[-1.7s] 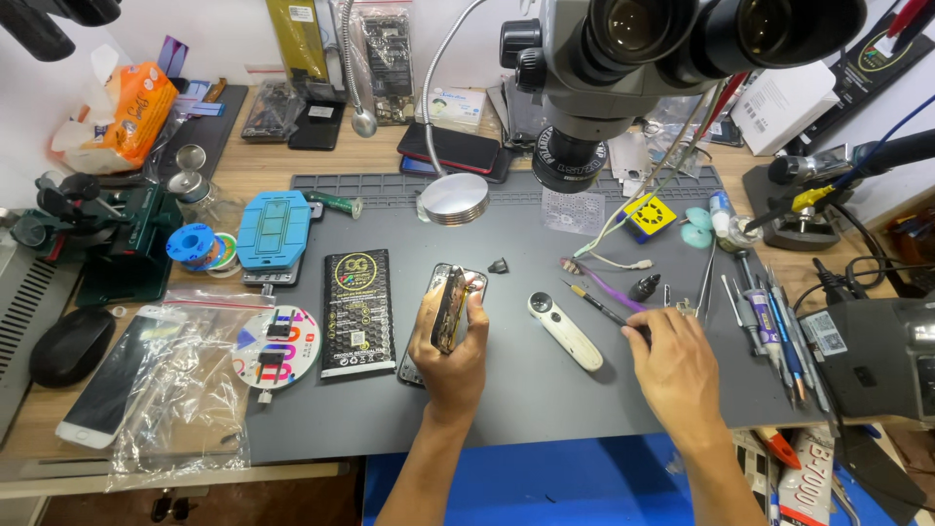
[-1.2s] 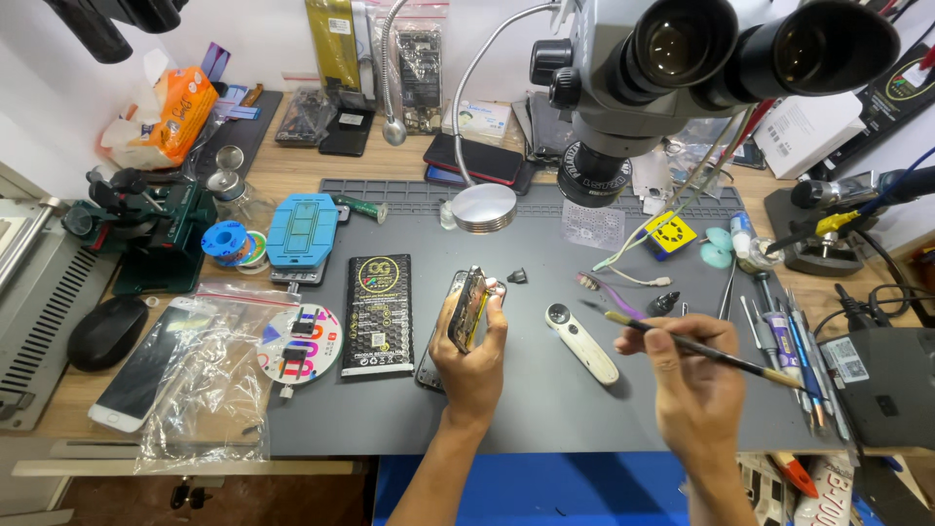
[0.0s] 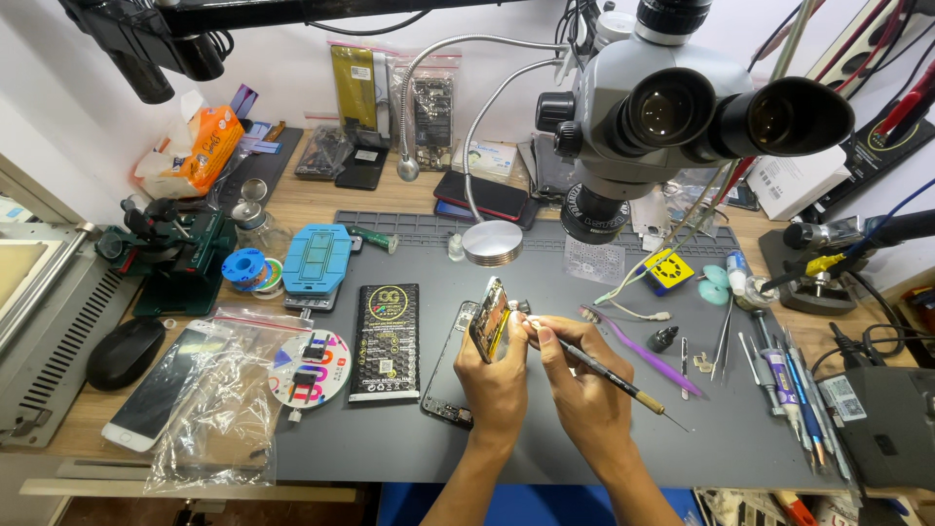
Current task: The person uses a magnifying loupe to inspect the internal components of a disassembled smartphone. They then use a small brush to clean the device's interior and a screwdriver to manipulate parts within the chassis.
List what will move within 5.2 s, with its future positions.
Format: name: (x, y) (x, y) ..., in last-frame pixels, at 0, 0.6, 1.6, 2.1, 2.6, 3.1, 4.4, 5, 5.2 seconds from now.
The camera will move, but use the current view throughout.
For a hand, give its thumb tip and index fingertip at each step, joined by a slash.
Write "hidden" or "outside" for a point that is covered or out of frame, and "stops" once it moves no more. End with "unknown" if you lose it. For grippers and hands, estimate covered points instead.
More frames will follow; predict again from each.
opened smartphone with exposed internals: (489, 321) (489, 324) (499, 347) (519, 384) (524, 392) stops
thin black-handled brush with metal tip: (605, 374) (603, 375) (668, 351) (655, 378) stops
left hand: (513, 320)/(507, 302) (514, 321)/(504, 301) (511, 323)/(512, 311) (535, 365)/(541, 342) (544, 377)/(552, 356) (548, 378)/(546, 346) (544, 375)/(547, 353) (537, 377)/(541, 360) (536, 377)/(539, 358)
right hand: (546, 334)/(539, 323) (545, 335)/(538, 323) (639, 341)/(618, 338) (646, 377)/(642, 365) (551, 362)/(541, 349) (546, 364)/(540, 355) (560, 381)/(548, 361) stops

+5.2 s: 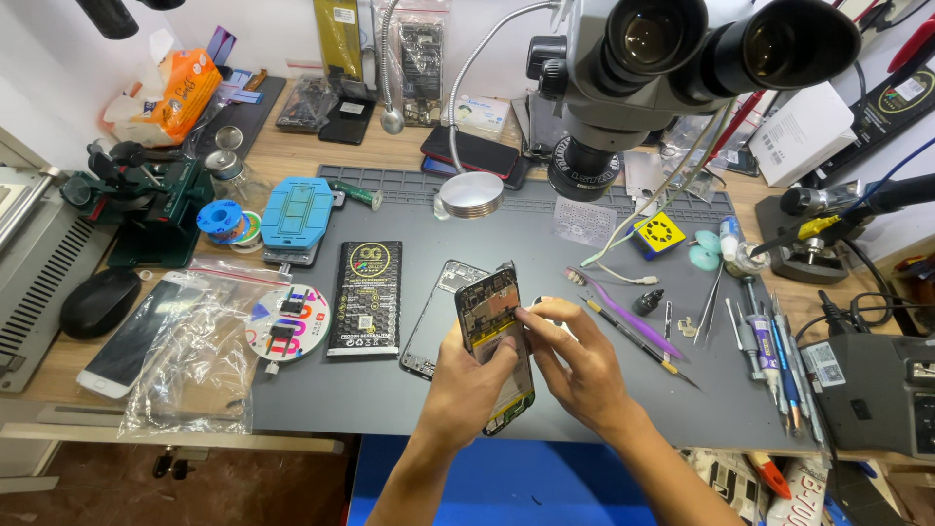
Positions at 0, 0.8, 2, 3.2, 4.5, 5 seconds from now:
opened smartphone with exposed internals: (495, 349) (493, 349) (501, 349) (509, 351) (540, 297) (534, 312)
left hand: (512, 335)/(517, 316) (509, 338)/(515, 314) (520, 341)/(527, 318) (533, 346)/(541, 331) (560, 294)/(548, 285) (557, 316)/(540, 305)
right hand: (536, 335)/(523, 313) (522, 342)/(512, 317) (524, 330)/(511, 296) (521, 338)/(521, 300) (564, 288)/(556, 244) (563, 313)/(554, 277)

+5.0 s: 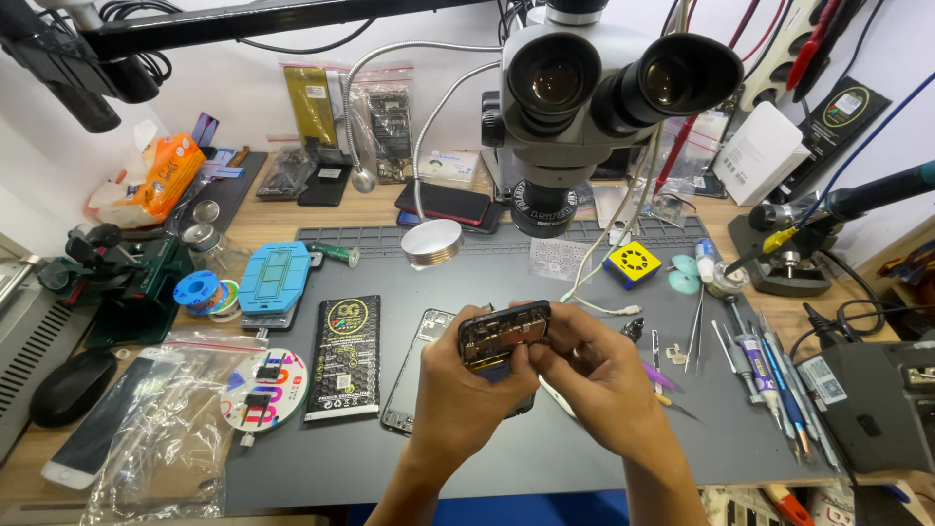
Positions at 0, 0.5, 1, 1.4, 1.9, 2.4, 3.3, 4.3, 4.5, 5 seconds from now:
opened smartphone with exposed internals: (503, 352) (508, 371) (503, 360) (501, 360) (500, 358) (498, 368) (498, 365) stops
left hand: (527, 354)/(508, 344) (531, 373)/(522, 355) (526, 360)/(515, 349) (523, 362)/(512, 346) (522, 360)/(513, 336) (518, 366)/(508, 342) (521, 366)/(515, 347) (517, 359)/(506, 346) stops
right hand: (531, 350)/(519, 314) (536, 369)/(524, 339) (528, 353)/(514, 328) (524, 354)/(511, 329) (521, 354)/(509, 330) (529, 368)/(510, 326) (526, 358)/(508, 335) (518, 351)/(503, 322) stops

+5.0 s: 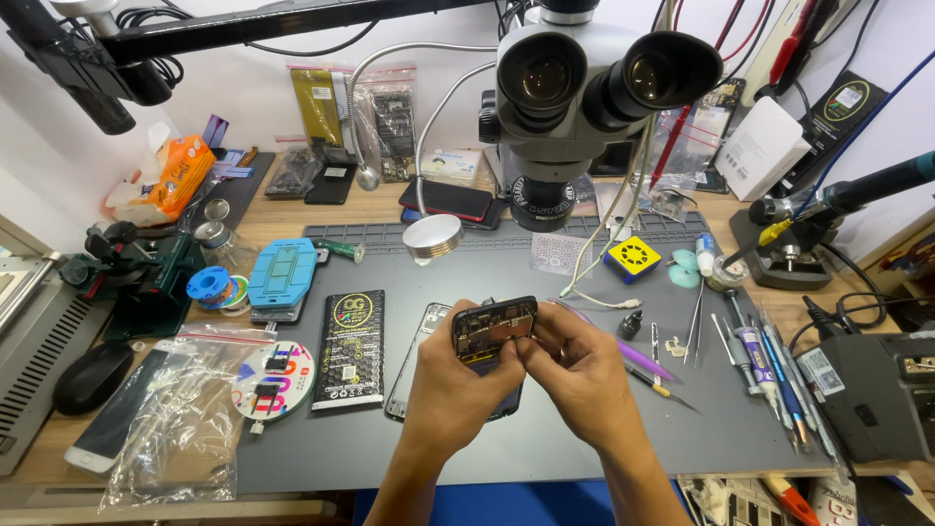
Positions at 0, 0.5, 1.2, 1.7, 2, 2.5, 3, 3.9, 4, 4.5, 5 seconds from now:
opened smartphone with exposed internals: (494, 349) (496, 351) (495, 345) (487, 368) (490, 363) (503, 355) stops
left hand: (515, 348)/(502, 337) (519, 348)/(509, 331) (517, 347)/(504, 337) (495, 338)/(499, 321) (504, 343)/(514, 329) (526, 366)/(515, 342) (520, 357)/(506, 344) stops
right hand: (515, 343)/(501, 313) (526, 343)/(511, 306) (522, 337)/(510, 298) (531, 352)/(514, 304) (532, 348)/(517, 308) (530, 352)/(513, 324) stops

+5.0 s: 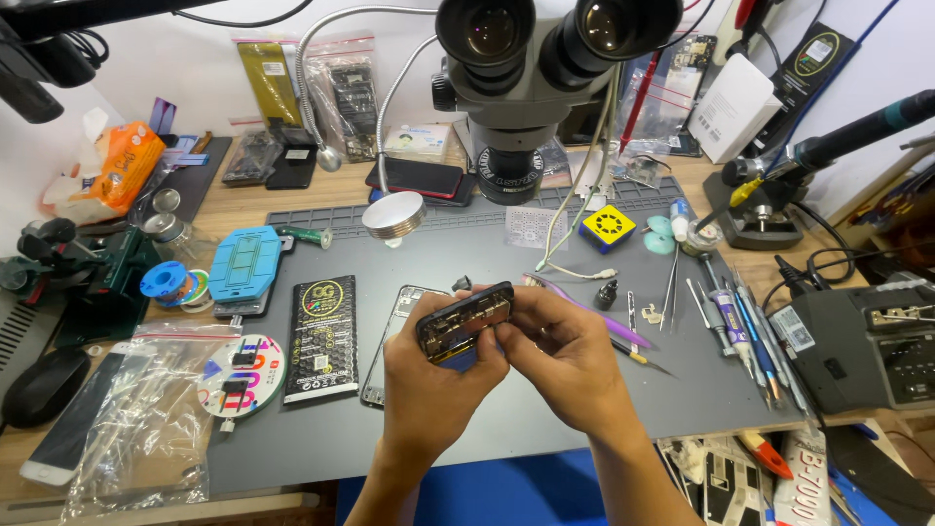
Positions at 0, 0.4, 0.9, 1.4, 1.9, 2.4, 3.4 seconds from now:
opened smartphone with exposed internals: (466, 332) (465, 332) (467, 333) (467, 330) (466, 334) (465, 330) (428, 373)
left hand: (490, 336)/(474, 315) (491, 339)/(473, 314) (494, 341)/(478, 315) (493, 336)/(477, 310) (494, 341)/(476, 311) (493, 335)/(475, 308) (427, 333)/(423, 321)
right hand: (495, 326)/(480, 302) (494, 327)/(479, 296) (495, 330)/(482, 303) (491, 327)/(482, 307) (495, 330)/(482, 304) (491, 327)/(481, 304) (482, 337)/(468, 318)

